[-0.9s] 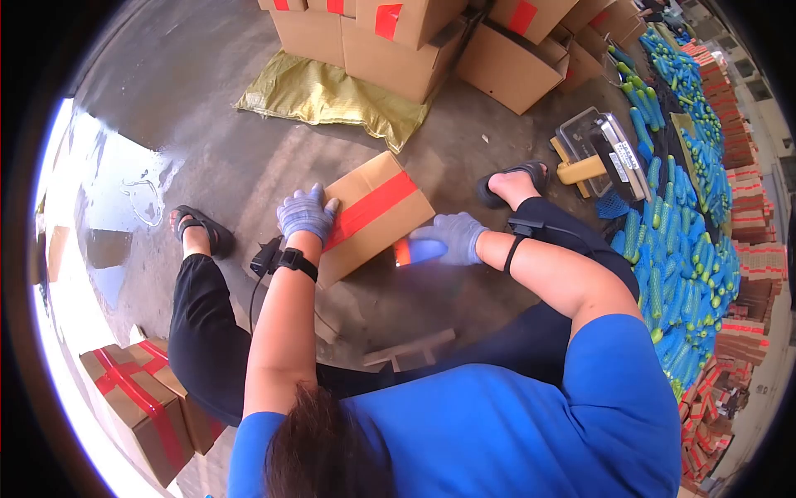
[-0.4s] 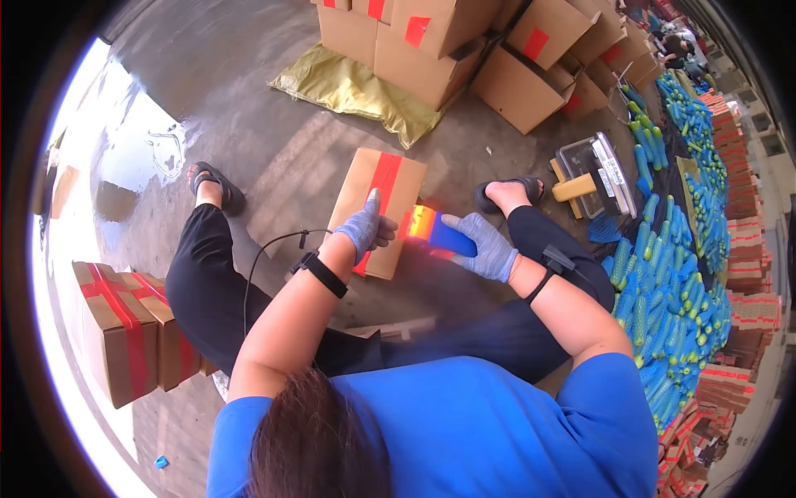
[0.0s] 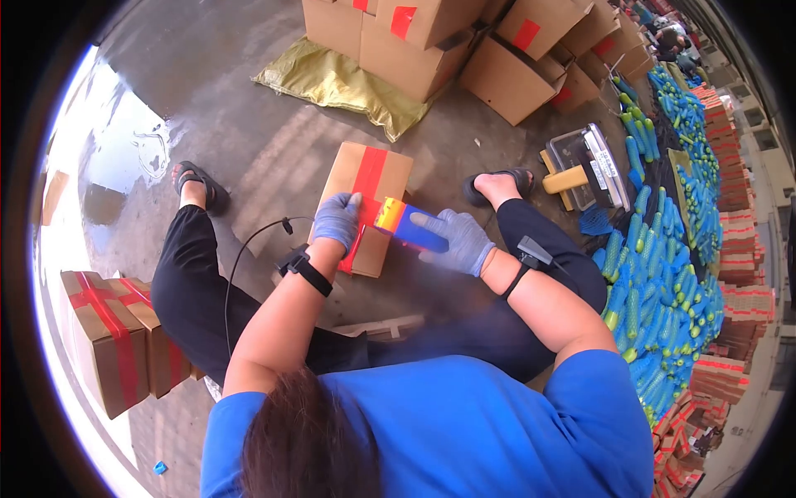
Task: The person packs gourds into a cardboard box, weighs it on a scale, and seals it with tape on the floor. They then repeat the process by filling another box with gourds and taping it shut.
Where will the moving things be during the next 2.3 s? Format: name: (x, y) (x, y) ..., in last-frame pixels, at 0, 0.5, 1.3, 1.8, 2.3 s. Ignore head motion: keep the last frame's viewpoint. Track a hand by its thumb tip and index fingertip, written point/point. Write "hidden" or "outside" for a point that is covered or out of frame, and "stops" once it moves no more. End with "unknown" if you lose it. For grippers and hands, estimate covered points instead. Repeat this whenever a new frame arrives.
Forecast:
cardboard box with red tape: (367, 205) (363, 216) (338, 212) (296, 212) (279, 208)
blue and orange tape dispenser: (409, 224) (419, 227) (380, 200) (288, 192) (326, 200)
left hand: (355, 194)/(351, 203) (322, 203)/(327, 201) (314, 179)/(315, 185) (282, 167)/(274, 184) (246, 166)/(267, 183)
right hand: (429, 254)/(417, 218) (430, 247)/(414, 220) (400, 218)/(380, 198) (311, 211)/(293, 189) (340, 215)/(322, 197)

